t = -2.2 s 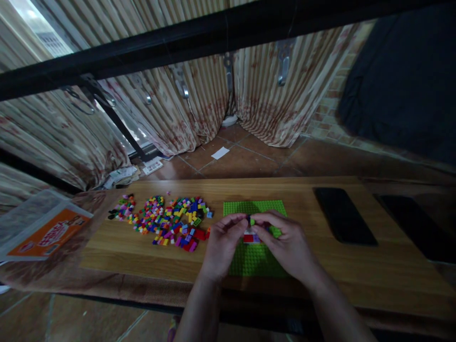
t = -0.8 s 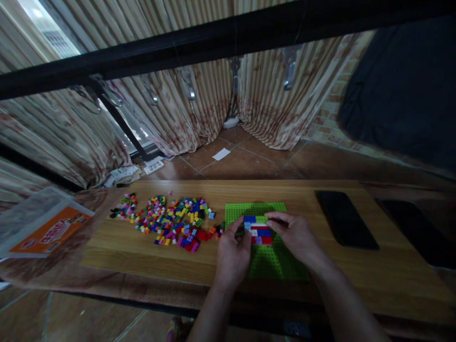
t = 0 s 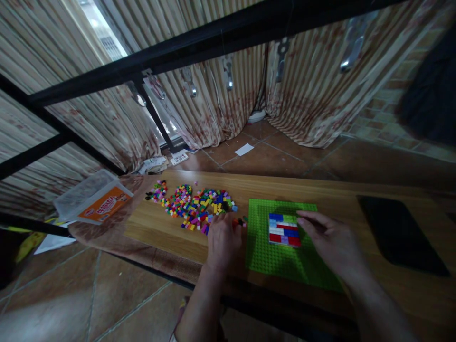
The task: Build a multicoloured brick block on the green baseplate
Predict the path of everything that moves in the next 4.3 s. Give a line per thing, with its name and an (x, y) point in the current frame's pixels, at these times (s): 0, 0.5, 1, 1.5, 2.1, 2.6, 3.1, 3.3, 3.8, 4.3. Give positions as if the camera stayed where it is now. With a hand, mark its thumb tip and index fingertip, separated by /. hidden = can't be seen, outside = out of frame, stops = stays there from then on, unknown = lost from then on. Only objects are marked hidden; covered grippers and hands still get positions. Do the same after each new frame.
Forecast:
light blue square brick: (234, 208) (234, 208) (234, 208) (272, 222) (259, 221) (258, 218) (257, 216) (233, 215) (243, 209) (243, 209)
left hand: (236, 225)/(238, 218) (229, 220)/(234, 215) (235, 210)/(237, 207) (267, 229)/(272, 221) (256, 225)/(261, 217) (280, 230)/(290, 226) (254, 219)/(260, 213) (232, 215)/(237, 211) (217, 217)/(226, 206) (223, 217)/(229, 209)

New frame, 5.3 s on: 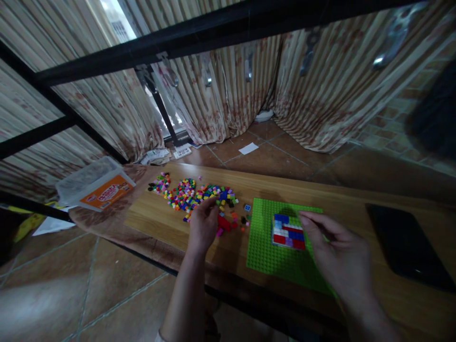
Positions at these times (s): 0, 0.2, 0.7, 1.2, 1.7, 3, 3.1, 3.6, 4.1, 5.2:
orange square brick: (234, 216) (234, 216) (241, 211) (251, 204) (288, 225) (286, 225) (286, 224) (286, 225) (286, 224) hidden
left hand: (220, 207)/(221, 198) (212, 210)/(213, 201) (212, 218)/(217, 207) (213, 217)/(219, 208) (237, 226)/(247, 218) (235, 225)/(245, 219) (235, 225)/(245, 219) (235, 225)/(245, 218) (236, 225)/(245, 218) (247, 231)/(257, 221)
right hand: (301, 223)/(296, 216) (264, 231)/(257, 227) (232, 215)/(230, 212) (253, 207)/(250, 202) (290, 228)/(284, 222) (288, 223)/(286, 223) (287, 227)/(286, 224) (289, 227)/(286, 224) (289, 227)/(287, 220) (283, 219)/(282, 214)

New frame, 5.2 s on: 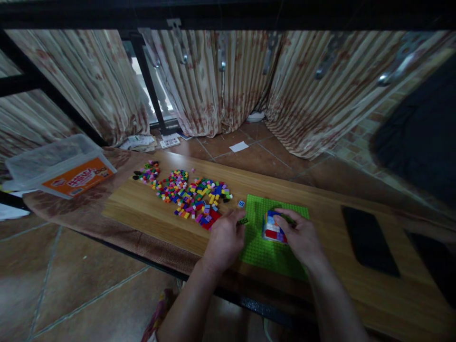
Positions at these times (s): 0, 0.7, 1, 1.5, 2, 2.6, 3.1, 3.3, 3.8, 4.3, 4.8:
lime green square brick: (243, 221) (263, 225) (267, 222) (274, 227) stops
left hand: (241, 226)/(251, 216) (264, 232)/(268, 219) (267, 222)/(268, 220) (261, 224)/(262, 221) (264, 226)/(267, 224) (270, 224)/(269, 223) (270, 224)/(270, 223) (269, 224)/(269, 222) (270, 224)/(268, 221) (232, 215)/(237, 211) (235, 223)/(239, 227)
right hand: (275, 216)/(273, 211) (296, 209)/(288, 206) (280, 225)/(279, 213) (274, 233)/(271, 223) (276, 232)/(274, 218) (275, 227)/(275, 211) (274, 225)/(275, 211) (273, 225)/(275, 211) (271, 225)/(273, 210) (290, 217)/(286, 211) (290, 218)/(287, 212)

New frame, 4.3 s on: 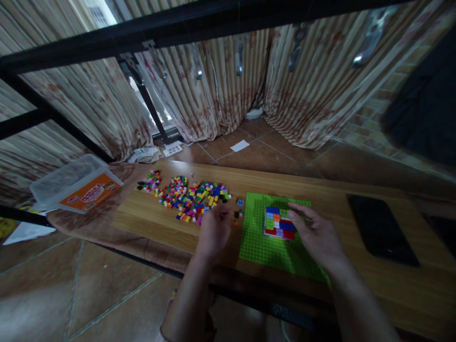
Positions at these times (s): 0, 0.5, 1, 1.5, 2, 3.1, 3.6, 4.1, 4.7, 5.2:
small black brick: (237, 215) (237, 215) (237, 215) (237, 210) (266, 224) (269, 230) stops
left hand: (231, 215)/(236, 211) (235, 222)/(239, 226) (231, 221)/(236, 218) (234, 211)/(237, 210) (262, 229)/(266, 226) (268, 229)/(267, 229) (271, 228)/(268, 227) (260, 220)/(260, 223) (210, 213)/(217, 207) (214, 223)/(222, 217)
right hand: (288, 212)/(286, 206) (289, 212)/(287, 207) (289, 213)/(286, 207) (291, 213)/(287, 207) (281, 221)/(276, 216) (272, 230)/(272, 232) (274, 230)/(276, 236) (289, 220)/(290, 222) (294, 216)/(295, 216) (290, 217)/(292, 218)

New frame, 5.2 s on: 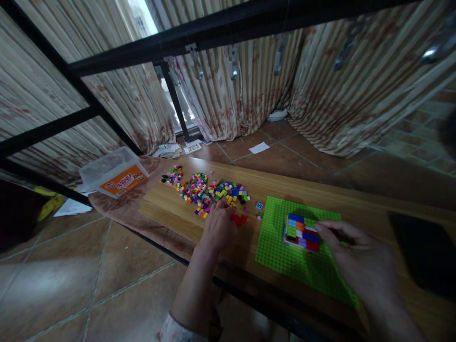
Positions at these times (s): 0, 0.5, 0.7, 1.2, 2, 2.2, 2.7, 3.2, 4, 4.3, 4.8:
long red brick: (237, 219) (242, 213) (244, 209) (252, 215) (261, 214) (270, 213) (279, 230) (280, 237) (252, 225) (249, 221) (249, 221)
left hand: (231, 222)/(239, 217) (237, 216)/(240, 211) (240, 213)/(240, 209) (250, 219)/(251, 215) (260, 218)/(262, 214) (272, 221)/(269, 209) (284, 227)/(284, 232) (285, 233)/(279, 243) (245, 219)/(247, 219) (199, 212)/(204, 206) (198, 212)/(201, 212)
right hand: (317, 226)/(317, 227) (333, 222)/(331, 223) (337, 222)/(334, 223) (332, 222)/(328, 223) (322, 223)/(320, 223) (299, 230)/(304, 211) (277, 241)/(278, 214) (280, 249)/(275, 223) (255, 239)/(252, 217) (250, 232)/(252, 215) (249, 232)/(249, 221)

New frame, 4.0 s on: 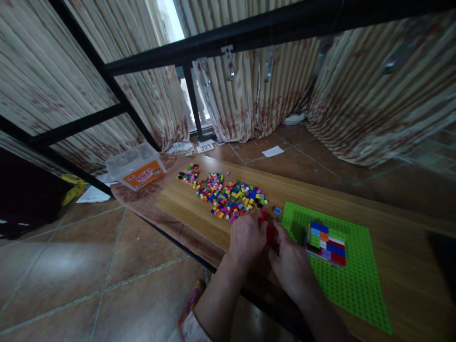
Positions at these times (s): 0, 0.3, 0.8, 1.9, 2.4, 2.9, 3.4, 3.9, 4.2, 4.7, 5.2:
small yellow brick: hidden hidden hidden (291, 238) (286, 235) (276, 239) (275, 233) stops
small red brick: (264, 212) (264, 212) (264, 212) (264, 212) (264, 212) (264, 212) (264, 212) (264, 212) (263, 212) (262, 212) (278, 234)
left hand: (263, 222)/(265, 222) (216, 210)/(221, 205) (215, 210)/(217, 211) (295, 233)/(291, 233) (290, 231)/(283, 231) (259, 221)/(266, 221) (252, 212)/(258, 211) (253, 208)/(259, 207) (263, 212)/(268, 210) (260, 214)/(267, 207) (278, 233)/(287, 227)
right hand: (272, 244)/(270, 221) (268, 236)/(270, 219) (268, 236)/(267, 225) (285, 243)/(281, 235) (282, 240)/(276, 237) (278, 241)/(271, 233) (275, 238)/(270, 229) (271, 246)/(263, 244) (274, 249)/(265, 251) (280, 248)/(270, 246) (278, 241)/(276, 231)

